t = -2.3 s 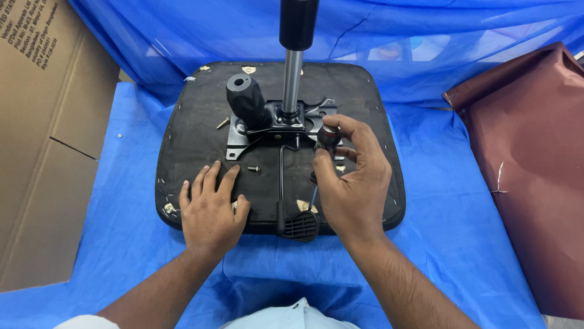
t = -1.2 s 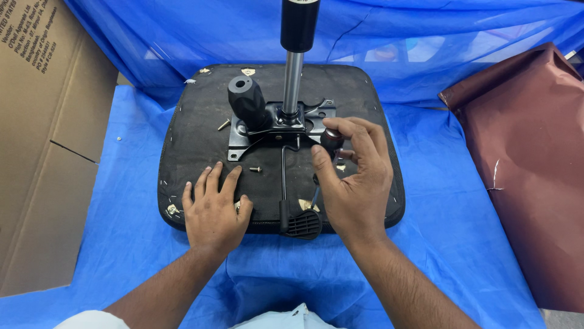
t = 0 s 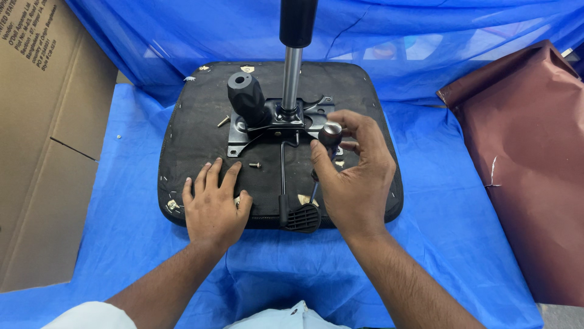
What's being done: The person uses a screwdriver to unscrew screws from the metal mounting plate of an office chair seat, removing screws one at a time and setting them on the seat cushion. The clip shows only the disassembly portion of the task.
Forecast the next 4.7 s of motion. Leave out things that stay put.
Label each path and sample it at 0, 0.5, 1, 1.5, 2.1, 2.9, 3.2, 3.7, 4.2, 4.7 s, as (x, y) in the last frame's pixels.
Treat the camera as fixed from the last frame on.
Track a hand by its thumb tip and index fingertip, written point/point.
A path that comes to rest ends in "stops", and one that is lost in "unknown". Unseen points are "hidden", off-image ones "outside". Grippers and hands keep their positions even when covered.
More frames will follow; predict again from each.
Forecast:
right hand: (314, 141)/(328, 119) (318, 146)/(328, 118) (317, 141)/(328, 117) (319, 143)/(332, 113) (325, 143)/(344, 109) (318, 142)/(332, 125) (330, 142)/(335, 117) (328, 144)/(331, 120) (321, 142)/(321, 118) (322, 141)/(324, 114)

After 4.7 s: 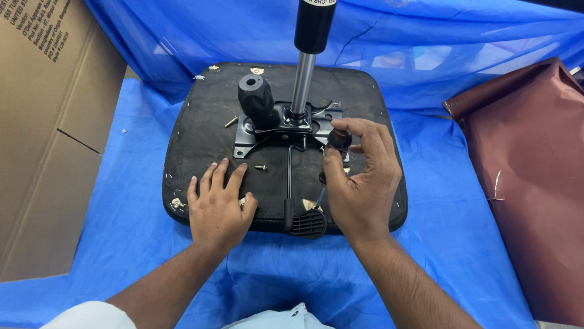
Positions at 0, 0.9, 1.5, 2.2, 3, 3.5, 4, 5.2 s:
right hand: (332, 148)/(335, 121) (335, 148)/(350, 122) (336, 144)/(338, 124) (321, 148)/(339, 131) (335, 144)/(349, 116) (330, 145)/(343, 119) (329, 146)/(340, 126) (334, 142)/(348, 117)

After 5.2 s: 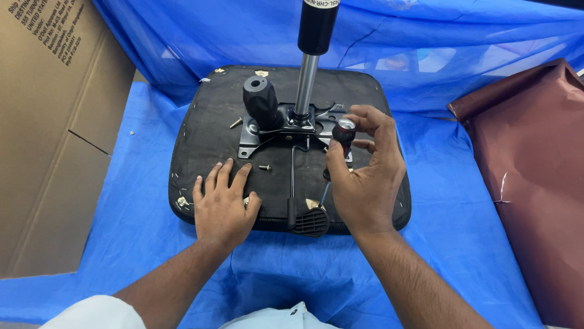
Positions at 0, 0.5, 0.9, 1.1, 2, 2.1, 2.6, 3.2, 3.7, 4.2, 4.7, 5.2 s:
screwdriver with red and black handle: (339, 147) (341, 152) (339, 154) (341, 150) (342, 152) (339, 149) (343, 150) (347, 150) (342, 149) (347, 149) (336, 155) (323, 159)
left hand: (252, 196)/(244, 165) (253, 196)/(244, 165) (252, 196)/(244, 166) (252, 197)/(244, 166) (252, 196)/(244, 166) (252, 196)/(244, 166) (252, 196)/(244, 165) (251, 196)/(243, 165) (252, 196)/(243, 166) (253, 185)/(246, 161) (338, 140)/(358, 108) (339, 150)/(331, 132)
right hand: (335, 142)/(349, 117) (333, 142)/(347, 123) (322, 146)/(344, 131) (338, 144)/(351, 119) (330, 143)/(345, 127) (337, 144)/(350, 118) (333, 141)/(347, 120) (347, 145)/(359, 115) (338, 143)/(347, 122) (346, 142)/(357, 115) (344, 145)/(386, 89) (323, 214)/(319, 201)

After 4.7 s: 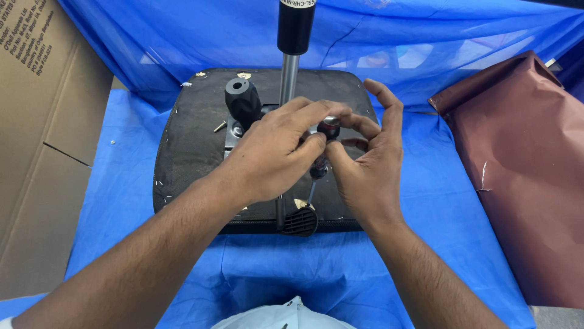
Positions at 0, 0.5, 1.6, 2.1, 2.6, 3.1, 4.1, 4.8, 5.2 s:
screwdriver with red and black handle: (323, 151) (310, 155) (310, 166) (310, 181) (312, 192) (315, 186) (316, 184) (314, 182) (315, 175)
left hand: (323, 135)/(342, 103) (326, 145)/(317, 128) (316, 146)/(308, 149) (332, 141)/(323, 140) (339, 143)/(330, 137) (337, 145)/(331, 145) (338, 147)/(324, 155) (336, 144)/(327, 139) (329, 139)/(325, 135)
right hand: (330, 140)/(367, 83) (313, 209)/(309, 197) (312, 209)/(304, 207) (311, 210)/(303, 208) (311, 211)/(311, 202) (310, 211)/(307, 207) (315, 206)/(307, 205) (309, 209)/(307, 207) (313, 212)/(305, 210)

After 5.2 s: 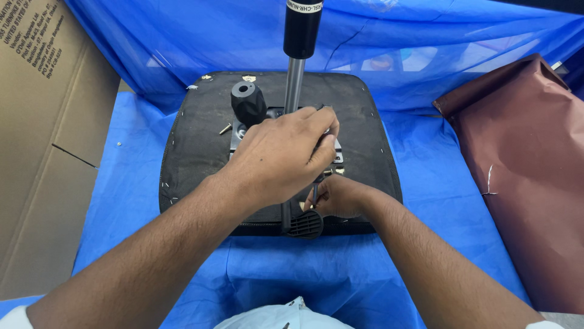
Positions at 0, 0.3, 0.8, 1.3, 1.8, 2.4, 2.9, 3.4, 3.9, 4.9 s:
screwdriver with red and black handle: (318, 176) (318, 176) (317, 173) (318, 172) (319, 177) (318, 172) (312, 166) (314, 158) (345, 151) (346, 153)
left hand: (334, 140)/(330, 136) (336, 138)/(330, 136) (334, 141)/(329, 141) (337, 139)/(325, 144) (340, 138)/(336, 135) (329, 143)/(324, 141) (324, 133)/(314, 131) (339, 140)/(323, 136) (295, 175)/(302, 174) (254, 182)/(249, 158)
right hand: (316, 213)/(308, 211) (318, 213)/(308, 211) (312, 215)/(307, 210) (318, 212)/(308, 210) (312, 215)/(307, 211) (314, 213)/(307, 210) (317, 212)/(307, 207) (304, 174)/(309, 152) (344, 155)/(344, 134) (340, 152)/(349, 125)

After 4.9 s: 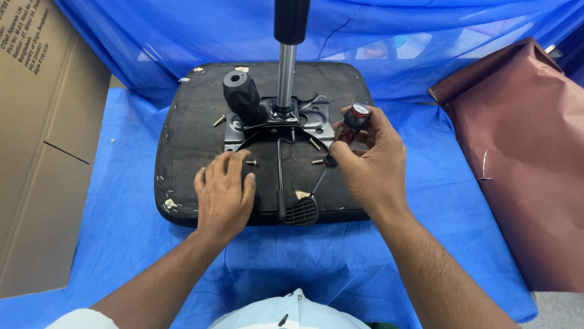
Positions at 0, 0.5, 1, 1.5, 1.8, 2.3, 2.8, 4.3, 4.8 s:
screwdriver with red and black handle: (341, 142) (337, 138) (339, 139) (333, 138) (348, 129) (364, 145) (342, 162) (336, 154) (342, 159)
left hand: (250, 175)/(244, 151) (252, 186)/(239, 159) (253, 187)/(238, 156) (253, 187)/(238, 157) (253, 188)/(239, 158) (254, 187)/(241, 157) (254, 188)/(240, 158) (255, 188)/(242, 159) (240, 167)/(225, 138)
right hand: (335, 141)/(343, 113) (329, 137)/(342, 103) (336, 134)/(346, 98) (330, 133)/(343, 89) (357, 112)/(361, 90) (382, 139)/(397, 134) (356, 163)/(367, 151) (336, 159)/(339, 128) (355, 172)/(356, 154)

